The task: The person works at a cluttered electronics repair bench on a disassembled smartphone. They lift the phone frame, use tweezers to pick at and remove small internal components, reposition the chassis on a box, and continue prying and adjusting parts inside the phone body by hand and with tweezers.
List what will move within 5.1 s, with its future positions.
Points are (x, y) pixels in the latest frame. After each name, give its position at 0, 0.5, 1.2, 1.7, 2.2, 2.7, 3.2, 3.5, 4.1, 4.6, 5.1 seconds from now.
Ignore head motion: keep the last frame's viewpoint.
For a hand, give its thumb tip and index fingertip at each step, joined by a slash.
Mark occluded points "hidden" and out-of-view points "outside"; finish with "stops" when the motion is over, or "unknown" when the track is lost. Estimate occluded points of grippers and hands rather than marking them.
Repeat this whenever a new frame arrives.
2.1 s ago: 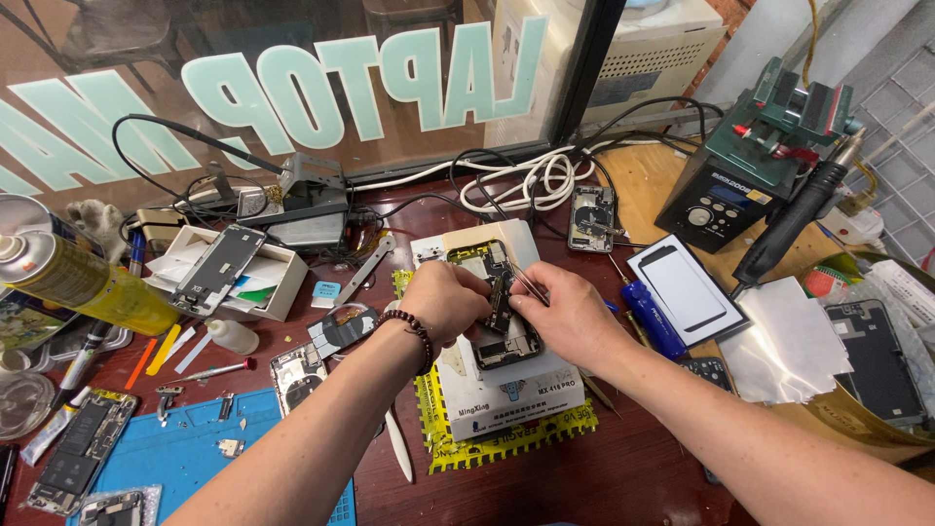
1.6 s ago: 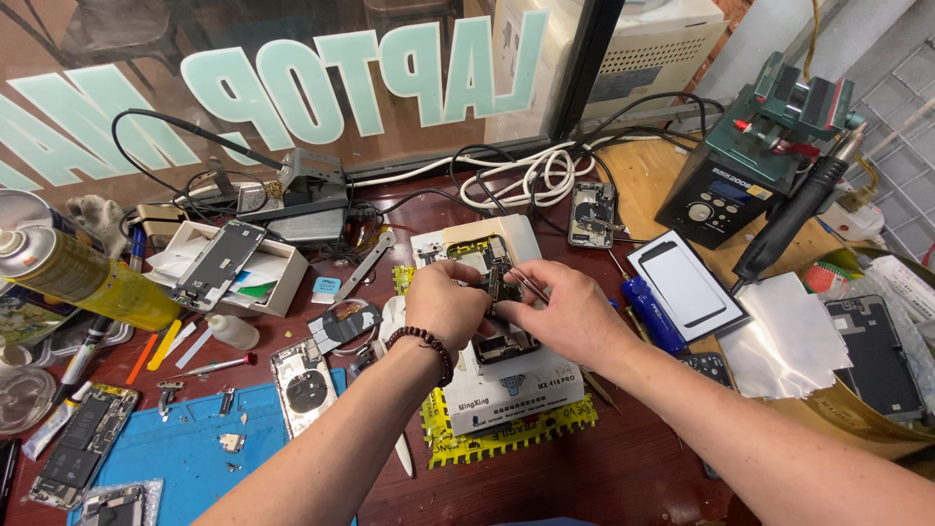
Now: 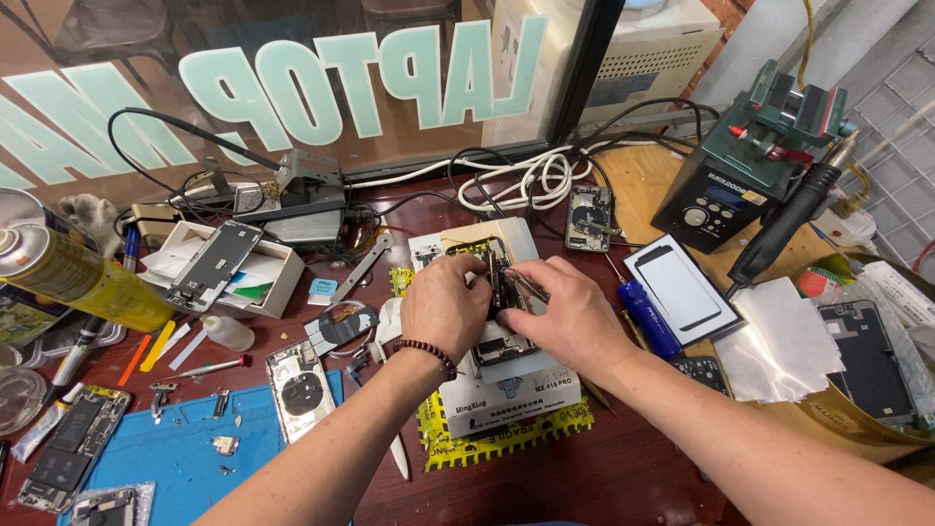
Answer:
metal tweezers: (527, 285) (520, 283) (504, 286) (495, 287) (500, 286) (492, 286) (499, 285) (496, 284) (526, 273) (528, 277) (539, 280)
left hand: (481, 279)/(480, 271) (481, 283)/(480, 278) (481, 284)/(480, 277) (478, 288)/(479, 279) (480, 284)/(479, 279) (476, 288)/(478, 280) (480, 281)/(479, 279) (479, 284)/(479, 278) (482, 283)/(482, 279) (491, 294)/(479, 284) (498, 301)/(479, 294)
right hand: (509, 316)/(514, 273) (502, 318)/(511, 275) (505, 304)/(500, 278) (504, 308)/(488, 275) (503, 304)/(487, 270) (505, 306)/(489, 276) (505, 307)/(491, 274) (506, 308)/(495, 275) (509, 302)/(527, 254) (513, 291)/(522, 264) (525, 298)/(519, 275)

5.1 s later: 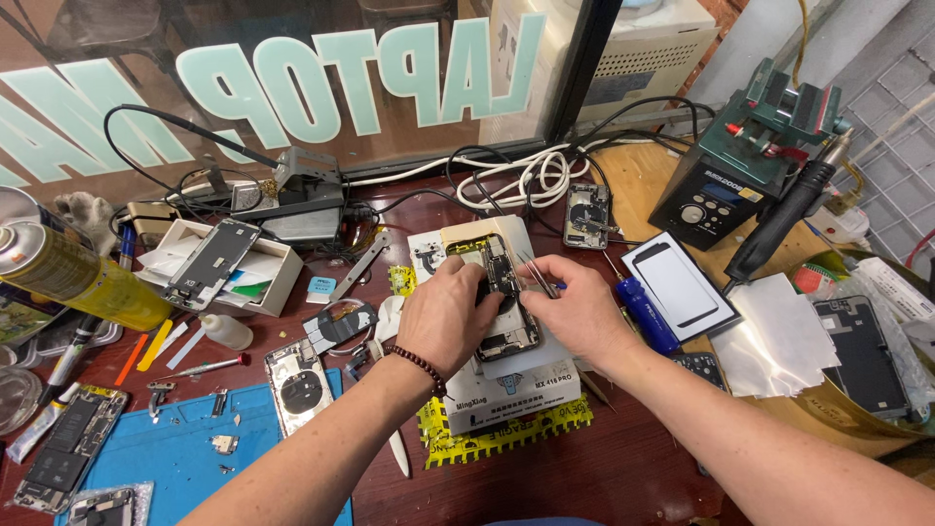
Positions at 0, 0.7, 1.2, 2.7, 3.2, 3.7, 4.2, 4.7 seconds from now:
metal tweezers: (539, 278) (528, 279) (518, 248) (527, 275) (530, 286) (527, 250) (532, 254) (530, 258)
left hand: (499, 298)/(479, 292) (500, 297)/(478, 289) (501, 299)/(479, 291) (503, 296)/(479, 291) (503, 295)/(479, 288) (499, 293)/(500, 267) (500, 295)/(498, 271) (500, 297)/(492, 279)
right hand: (526, 296)/(519, 272) (517, 299)/(519, 289) (502, 264)/(520, 251) (520, 297)/(514, 277) (520, 306)/(512, 287) (512, 275)/(512, 263) (516, 275)/(516, 271) (518, 279)/(516, 270)

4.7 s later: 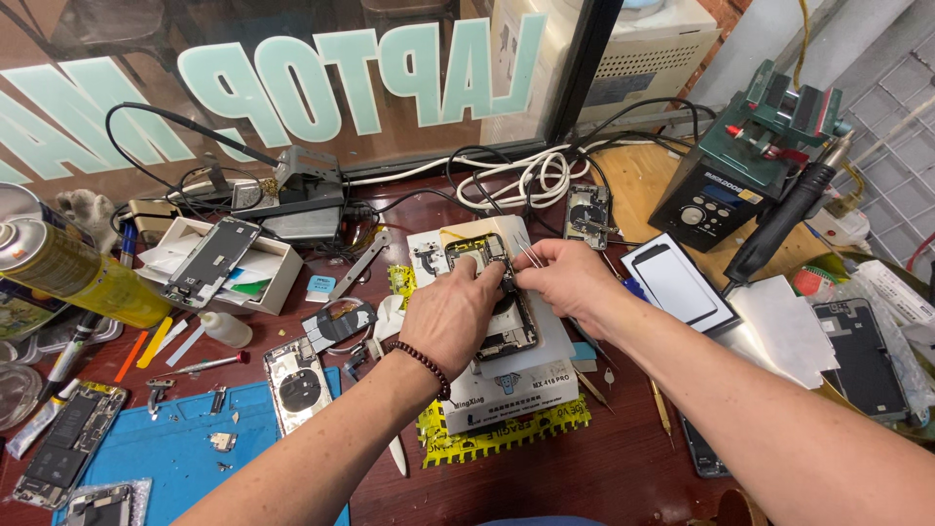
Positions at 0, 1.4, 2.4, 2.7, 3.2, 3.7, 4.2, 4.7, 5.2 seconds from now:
metal tweezers: (530, 259) (528, 263) (549, 258) (526, 272) (529, 281) stops
left hand: (499, 298)/(492, 279) (498, 299)/(492, 277) (456, 296)/(456, 299) (471, 297)/(467, 286) (494, 298)/(496, 274) (492, 297)/(493, 286) (483, 306)/(492, 289) (492, 300)/(496, 284) (488, 303)/(492, 279)
right hand: (517, 280)/(515, 271) (515, 286)/(513, 278) (524, 275)/(523, 274) (508, 296)/(514, 268) (520, 302)/(515, 265) stops

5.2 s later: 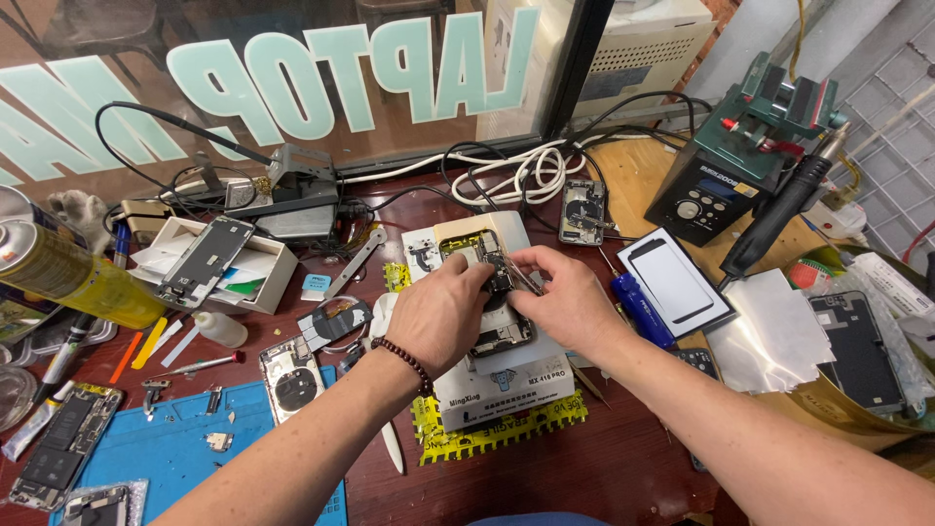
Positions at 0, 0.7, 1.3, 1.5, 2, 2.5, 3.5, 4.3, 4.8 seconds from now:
metal tweezers: (523, 276) (526, 233) (520, 240) (519, 242) (520, 232) (521, 227) (512, 230) stops
left hand: (484, 299)/(488, 275) (491, 301)/(485, 278) (469, 261)/(466, 261) (472, 258)/(465, 258) (458, 265)/(450, 263) (461, 265)/(453, 263) (474, 242)/(454, 240) stops
right hand: (514, 296)/(511, 261) (505, 252)/(508, 252) (497, 258)/(506, 248) stops

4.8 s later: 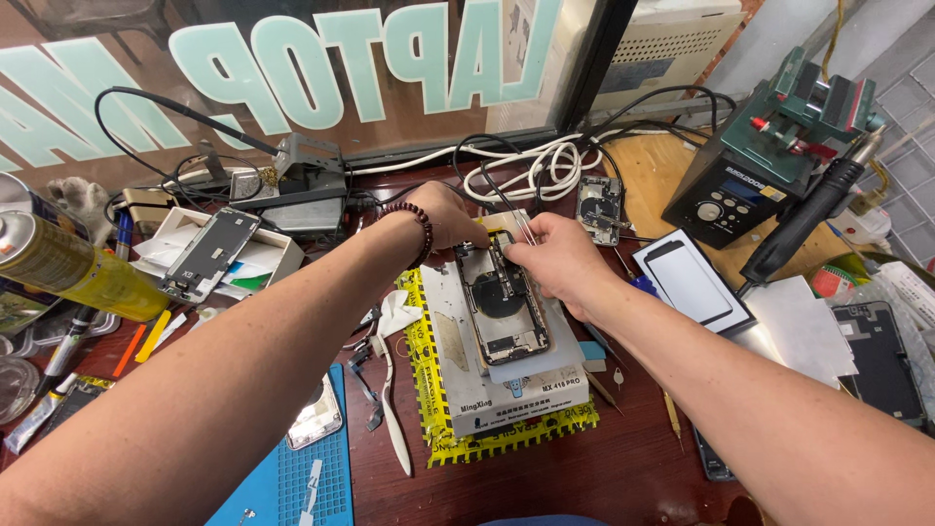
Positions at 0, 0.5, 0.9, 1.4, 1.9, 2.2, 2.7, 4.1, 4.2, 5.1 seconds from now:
left hand: (487, 245)/(470, 237) (488, 245)/(470, 238) (487, 245)/(471, 240) (492, 240)/(475, 235) (500, 243)/(475, 241) (496, 243)/(473, 235) (492, 244)/(468, 242) (470, 250)/(453, 240) (484, 274)/(469, 273) (493, 273)/(473, 273)
right hand: (507, 251)/(515, 248) (506, 251)/(514, 247) (504, 246)/(516, 247) (502, 245)/(521, 244) (514, 241)/(522, 244) (507, 245)/(517, 243) (499, 245)/(516, 243) (498, 249)/(517, 242) (497, 248)/(514, 241) (516, 279)/(511, 241)

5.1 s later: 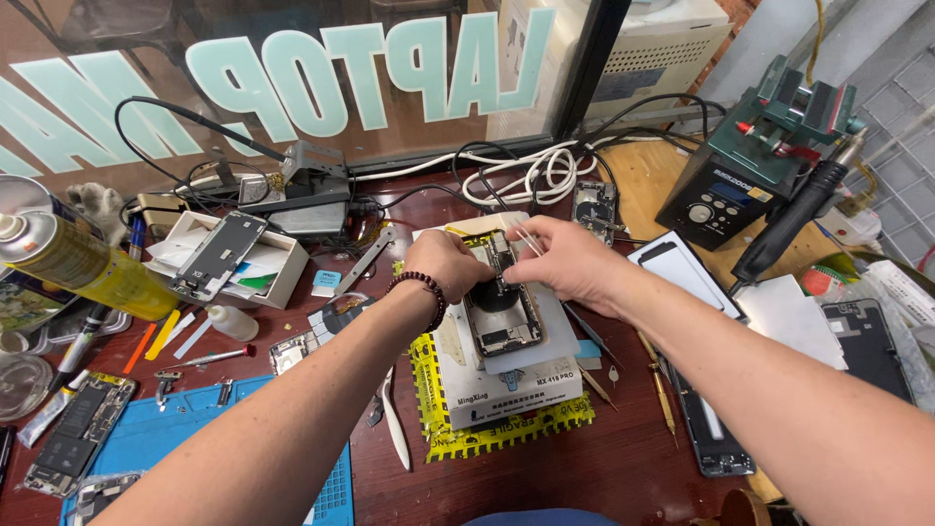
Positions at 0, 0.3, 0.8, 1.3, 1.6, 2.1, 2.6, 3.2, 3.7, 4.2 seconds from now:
left hand: (492, 275)/(472, 276) (490, 286)/(481, 282) (495, 288)/(482, 284) (492, 291)/(481, 288) (495, 292)/(480, 289) (494, 290)/(481, 287) (479, 264)/(473, 262) (493, 266)/(477, 264) (485, 265)/(477, 264) (479, 259)/(475, 263)
right hand: (514, 279)/(509, 244) (509, 287)/(510, 244) (511, 288)/(512, 244) (510, 290)/(508, 248) (509, 290)/(508, 248) (506, 263)/(512, 253) (502, 261)/(518, 255) (511, 268)/(522, 258) (505, 266)/(522, 260) (503, 259)/(519, 258)

